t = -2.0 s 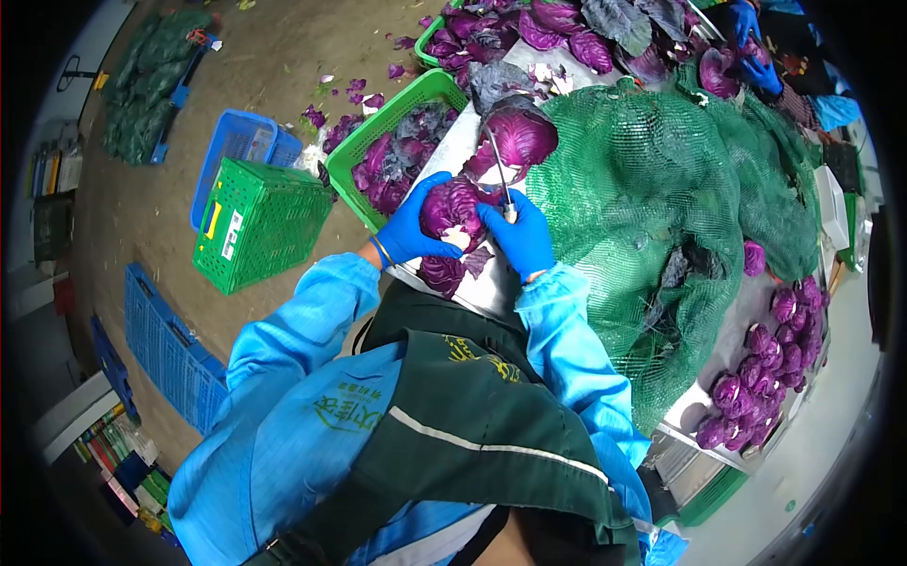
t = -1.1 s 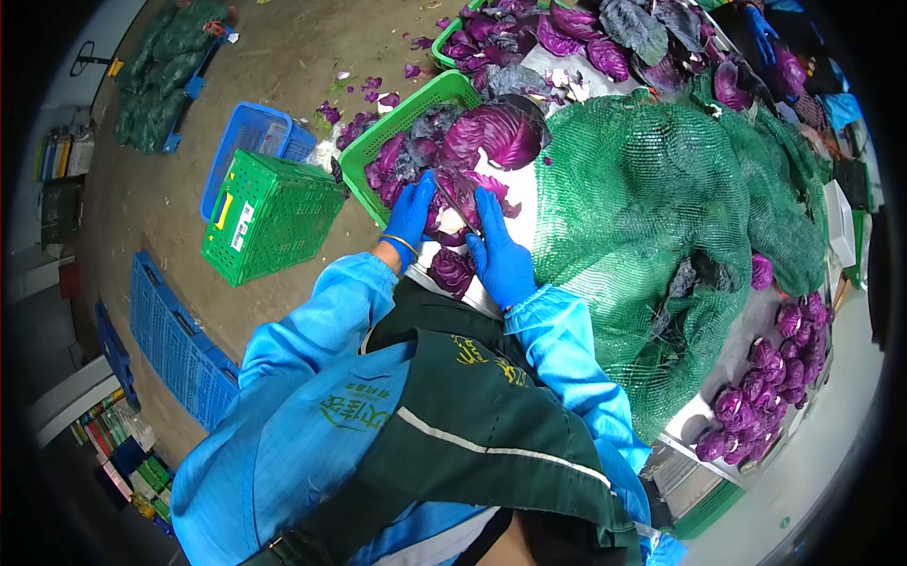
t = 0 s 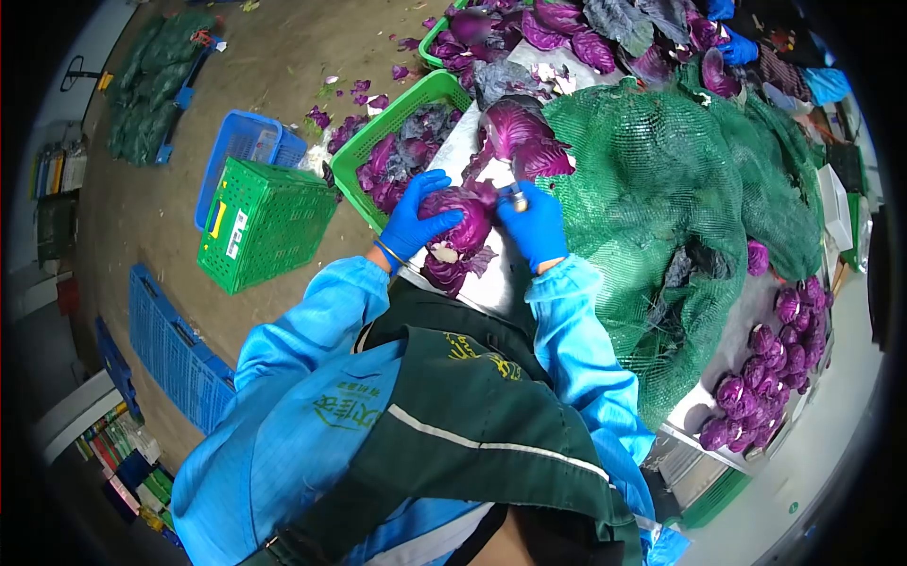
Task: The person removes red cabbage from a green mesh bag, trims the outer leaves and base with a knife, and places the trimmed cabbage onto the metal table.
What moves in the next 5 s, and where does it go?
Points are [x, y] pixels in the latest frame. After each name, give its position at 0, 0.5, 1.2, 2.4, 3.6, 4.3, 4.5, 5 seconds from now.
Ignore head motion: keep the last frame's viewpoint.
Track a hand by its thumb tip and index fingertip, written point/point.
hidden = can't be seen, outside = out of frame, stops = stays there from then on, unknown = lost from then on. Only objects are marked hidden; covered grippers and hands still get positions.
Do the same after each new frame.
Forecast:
curved knife with wooden handle: [514, 177] [480, 197] [492, 203] [497, 142] [562, 224] [718, 414] [732, 426] [749, 365]
red cabbage: [456, 222] [450, 230] [426, 229] [434, 204] [498, 204] [740, 363] [754, 401] [784, 382]
left hand: [455, 216]/[444, 175] [449, 239]/[447, 201] [414, 229]/[410, 197] [394, 181]/[433, 174] [485, 272]/[476, 149] [508, 244]/[520, 214] [415, 164]/[409, 150] [688, 264]/[692, 233]
right hand: [501, 201]/[503, 194] [473, 233]/[473, 200] [476, 230]/[479, 211] [469, 192]/[466, 183] [515, 267]/[523, 229] [738, 414]/[735, 397] [754, 428]/[746, 427] [760, 352]/[757, 343]

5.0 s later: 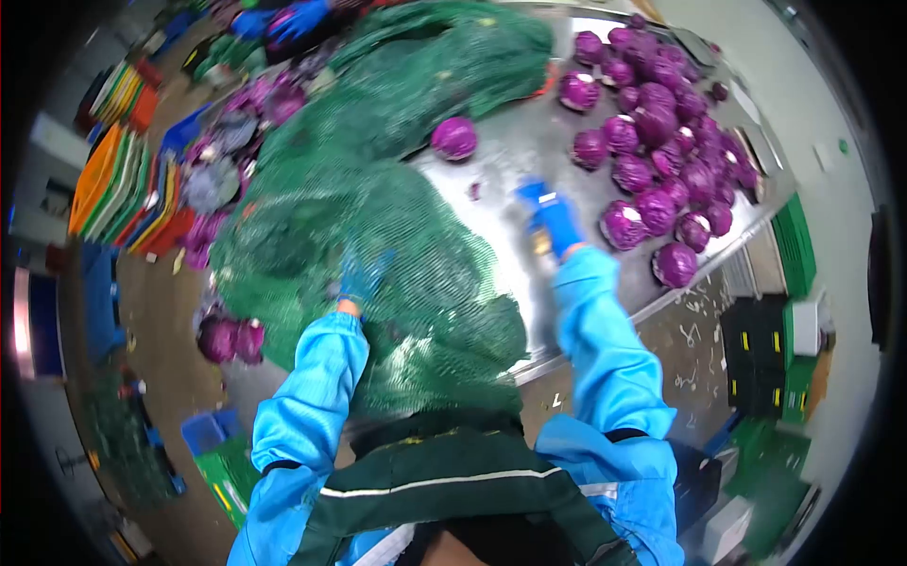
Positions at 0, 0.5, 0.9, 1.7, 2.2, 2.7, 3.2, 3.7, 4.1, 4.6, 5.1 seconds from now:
curved knife with wooden handle: [544, 212] [519, 242] [411, 282] [224, 354] [307, 338] [226, 335] [238, 341] [249, 364] [261, 378] [264, 365] [245, 359]
red cabbage: hidden hidden [298, 357] [203, 477] [208, 413] [230, 375] [232, 397] [234, 384] [235, 384] [234, 380] [236, 376]
green mesh bag: [371, 283] [388, 286] [391, 289] [257, 317] [294, 325] [304, 305] stops
grey-purple cabbage leaf: hidden hidden hidden hidden hidden [227, 356] [220, 334] stops
left hand: [381, 251]/[357, 232] [362, 246]/[360, 240] [256, 365]/[258, 357] [154, 486]/[145, 463] [194, 415]/[200, 402] [247, 389]/[208, 370] [240, 409]/[218, 404] [239, 385]/[219, 381] [238, 384]/[222, 380] [234, 379]/[219, 376] [226, 366]/[219, 363]
right hand: [528, 190]/[522, 188] [501, 233]/[496, 241] [530, 234]/[530, 230] [220, 366]/[214, 345] [313, 371]/[307, 343] [235, 363]/[232, 345] [229, 369]/[238, 330] [248, 375]/[246, 352] [266, 396]/[269, 385] [272, 378]/[270, 368] [263, 375]/[265, 365]

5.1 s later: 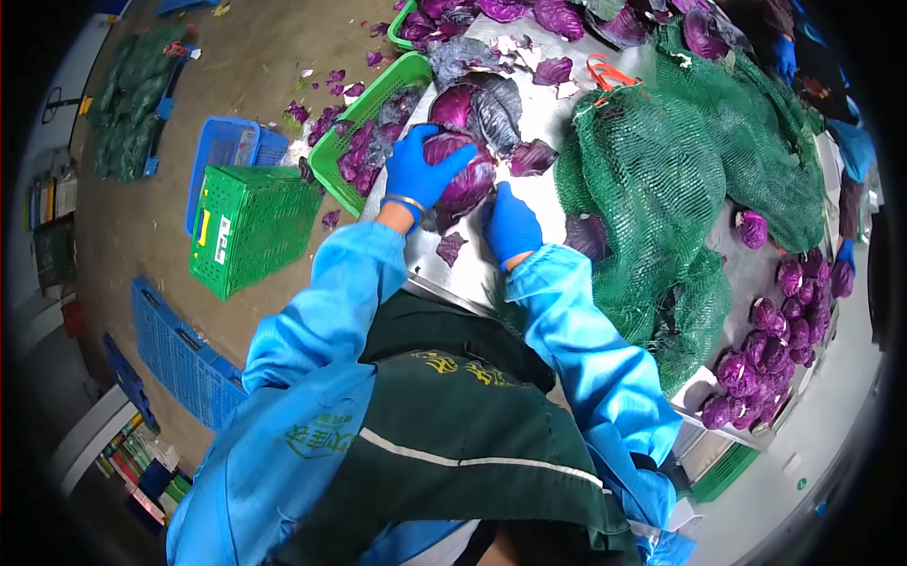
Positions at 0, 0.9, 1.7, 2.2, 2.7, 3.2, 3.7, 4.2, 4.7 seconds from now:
curved knife with wooden handle: [477, 162] [452, 113] [437, 134] [418, 173] [410, 172] [474, 127] [448, 175] [501, 151] [453, 169]
red cabbage: [458, 173] [408, 213] [403, 233] [396, 197] [384, 190] [417, 183] [425, 184] stops
large purple cabbage leaf: [455, 109] [410, 138] hidden hidden hidden hidden hidden hidden hidden
grey-purple cabbage leaf: [497, 112] [366, 128] hidden hidden hidden hidden hidden hidden hidden
left hand: [470, 156]/[435, 130] [404, 205]/[384, 182] [408, 262]/[390, 192] [407, 212]/[368, 175] [391, 201]/[363, 164] [411, 193]/[385, 170] [432, 195]/[407, 174] [440, 199]/[410, 181] [445, 197]/[403, 190]
right hand: [490, 204]/[498, 194] [443, 136]/[460, 130] [442, 169]/[446, 145] [433, 207]/[441, 170] [417, 192]/[418, 161] [476, 155]/[482, 139] [455, 203]/[468, 164] [482, 180]/[486, 170] [458, 204]/[476, 171]

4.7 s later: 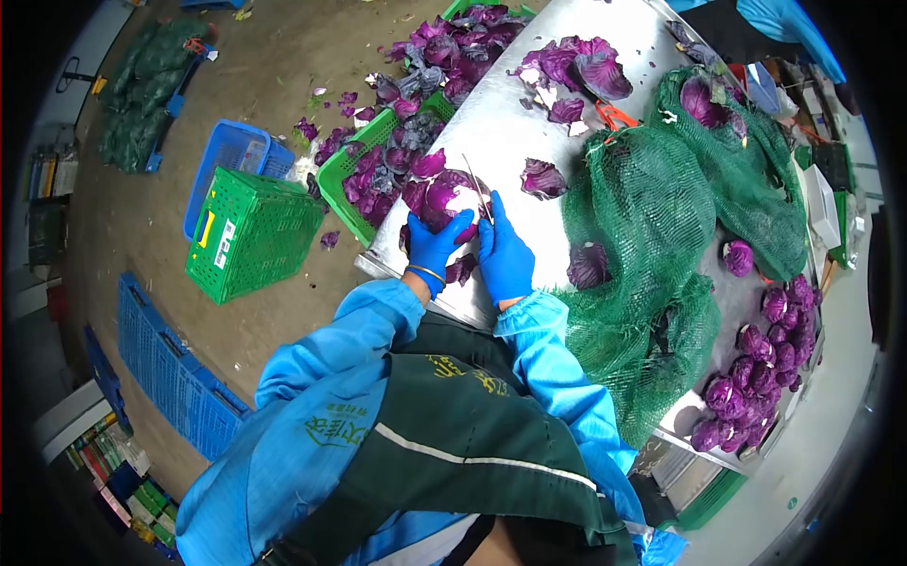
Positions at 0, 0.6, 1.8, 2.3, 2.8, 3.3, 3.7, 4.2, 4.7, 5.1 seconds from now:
curved knife with wooden handle: [479, 191] [563, 172] [513, 161] [542, 235] [580, 185] [491, 204] [502, 214] [475, 213] [558, 186] [462, 193]
red cabbage: [451, 207] [419, 210] [456, 222] [455, 231] [455, 217] [454, 233] [424, 221] [443, 228] [436, 226] [433, 234]
left hand: [467, 217]/[422, 210] [379, 230]/[397, 203] [459, 238]/[436, 182] [429, 254]/[424, 196] [454, 243]/[433, 174] [448, 265]/[460, 195] [437, 228]/[401, 190] [453, 248]/[427, 193] [445, 265]/[425, 190] [444, 261]/[409, 193]
right hand: [482, 224]/[499, 195] [547, 198]/[577, 179] [509, 210]/[520, 178] [539, 213]/[541, 195] [543, 203]/[546, 202] [480, 234]/[483, 222] [487, 240]/[491, 231] [463, 247]/[475, 216] [537, 210]/[554, 189] [461, 231]/[465, 212]

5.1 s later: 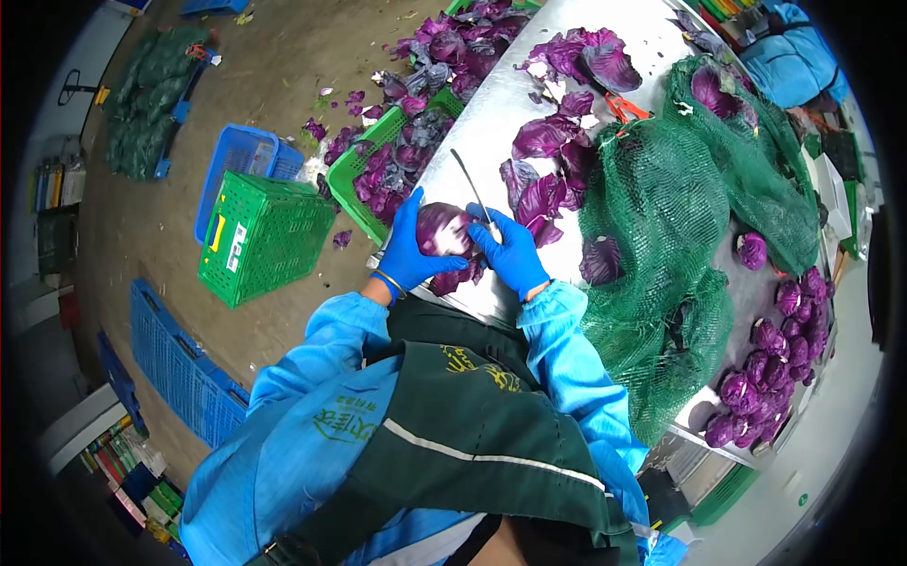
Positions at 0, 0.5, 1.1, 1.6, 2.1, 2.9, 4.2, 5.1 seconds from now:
curved knife with wooden handle: [473, 191] [439, 217] [540, 170] [452, 217] [535, 181] [570, 189] [576, 177] [488, 205]
left hand: [457, 261]/[419, 192] [452, 262]/[437, 195] [432, 229]/[428, 201] [434, 181]/[462, 193] [438, 194]/[457, 196] [445, 219]/[447, 183] [423, 243]/[428, 188] [460, 275]/[474, 239]
right hand: [473, 230]/[476, 210] [464, 246]/[469, 202] [522, 207]/[517, 198] [471, 247]/[489, 201] [522, 211]/[529, 196] [544, 220]/[558, 200] [550, 210]/[567, 186] [474, 283]/[486, 202]

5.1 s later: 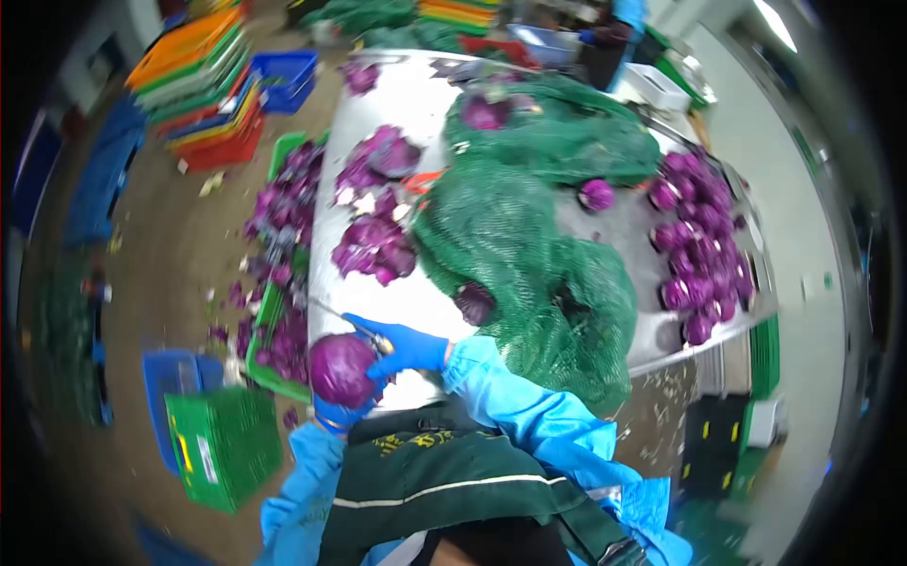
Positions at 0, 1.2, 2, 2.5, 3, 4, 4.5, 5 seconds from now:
curved knife with wooden handle: [347, 320] [703, 314] [632, 290] [614, 287] [630, 305] [646, 339] [646, 313] [526, 338]
red cabbage: [344, 369] [700, 289] [700, 250] stops
red cabbage: hidden hidden hidden hidden hidden [528, 346] [470, 349] [486, 369]
green mesh bag: [527, 276] [538, 282] [595, 269] [544, 285] [577, 300] [520, 288] stops
left hand: [362, 379]/[359, 349] [493, 314]/[472, 283] [600, 300]/[595, 288] [541, 302]/[526, 282] [570, 292]/[570, 280] [522, 336]/[521, 327] [453, 378]/[454, 340] [493, 412]/[454, 339]
right hand: [369, 376]/[347, 319] [722, 299]/[715, 298] [629, 289]/[628, 277] [615, 308]/[613, 297] [626, 323]/[623, 315] [637, 350]/[634, 343] [640, 331]/[632, 319] [523, 359]/[511, 345]

